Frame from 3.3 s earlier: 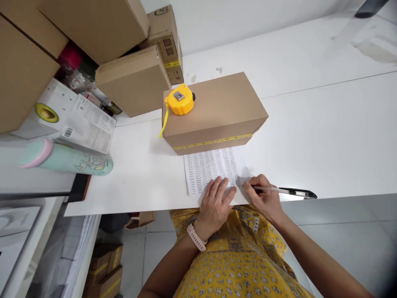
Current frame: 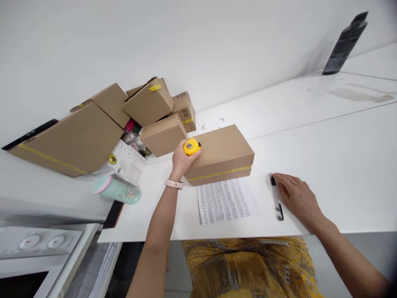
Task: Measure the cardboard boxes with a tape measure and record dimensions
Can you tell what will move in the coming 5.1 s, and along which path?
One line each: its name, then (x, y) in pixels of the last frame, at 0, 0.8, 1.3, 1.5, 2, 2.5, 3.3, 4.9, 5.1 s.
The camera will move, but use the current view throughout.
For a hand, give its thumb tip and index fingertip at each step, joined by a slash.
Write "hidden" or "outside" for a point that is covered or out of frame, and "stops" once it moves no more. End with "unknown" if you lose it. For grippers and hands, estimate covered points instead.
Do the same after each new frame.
yellow tape measure: (192, 147) (209, 167) (177, 157) (169, 155) (170, 157) (170, 156) (169, 156) (227, 177) (229, 178)
left hand: (199, 151)/(190, 142) (208, 166)/(209, 158) unknown
right hand: (281, 183)/(272, 175) (222, 155)/(225, 168) (242, 130)/(252, 134) (237, 133)/(248, 136) (235, 133)/(247, 136) (234, 135)/(241, 133) (234, 136)/(242, 136) unknown

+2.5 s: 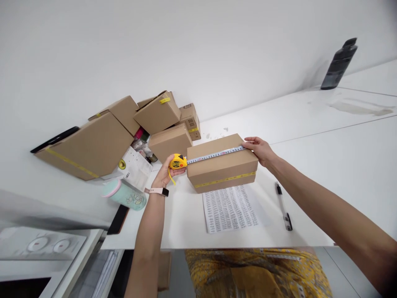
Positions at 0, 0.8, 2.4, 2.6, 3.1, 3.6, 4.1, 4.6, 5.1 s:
yellow tape measure: (178, 162) (177, 162) (234, 183) (237, 185) (237, 186) (192, 208) (179, 176) (217, 175) (223, 172)
cardboard box with yellow tape stripe: (222, 163) (222, 163) (222, 163) (222, 163) (222, 163) (222, 163) (219, 156) (216, 155) (217, 158)
left hand: (175, 156)/(181, 158) (176, 157)/(180, 157) (229, 169)/(234, 173) (234, 172)/(236, 175) (236, 174)/(237, 176) (196, 205)/(188, 197) (175, 171)/(180, 168) (216, 162)/(222, 166) (224, 157)/(226, 164)

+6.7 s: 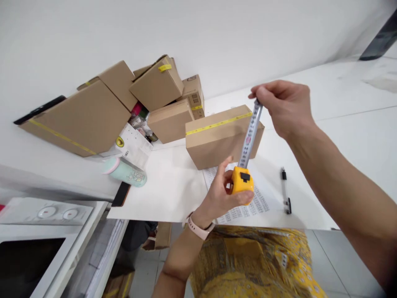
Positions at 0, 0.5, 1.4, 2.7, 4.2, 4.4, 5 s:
black and clear pen: (285, 190) (285, 190) (291, 191) (265, 205) (282, 162) (277, 159) (274, 157)
yellow tape measure: (243, 183) (233, 198) (192, 178) (191, 182) stops
cardboard box with yellow tape stripe: (223, 138) (223, 138) (223, 138) (206, 130) stops
printed paper sheet: (244, 201) (244, 201) (244, 201) (237, 189) (240, 195) stops
left hand: (256, 193)/(236, 159) (243, 209)/(225, 174) (200, 179)/(186, 162) (218, 145)/(222, 128) (250, 175)/(243, 155) (250, 173)/(244, 155) (247, 171)/(245, 156)
right hand: (251, 97)/(249, 99) (272, 188)/(265, 184) (287, 189)/(287, 188) (273, 210)/(260, 204) (260, 167)/(262, 172) (255, 165)/(261, 170) (254, 165)/(260, 170)

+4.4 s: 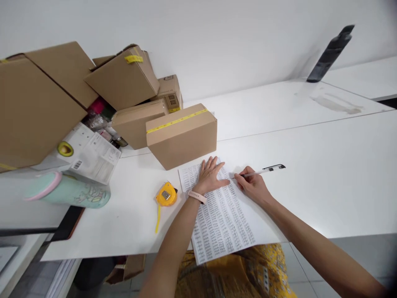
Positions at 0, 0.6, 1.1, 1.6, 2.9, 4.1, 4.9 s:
black and clear pen: (259, 172) (257, 170) (256, 172) (257, 173) (252, 164) stops
left hand: (230, 182)/(224, 163) (227, 180)/(224, 164) (229, 179)/(225, 163) (228, 178)/(224, 163) (224, 173)/(224, 163) (222, 172)/(224, 163) (219, 171)/(224, 163)

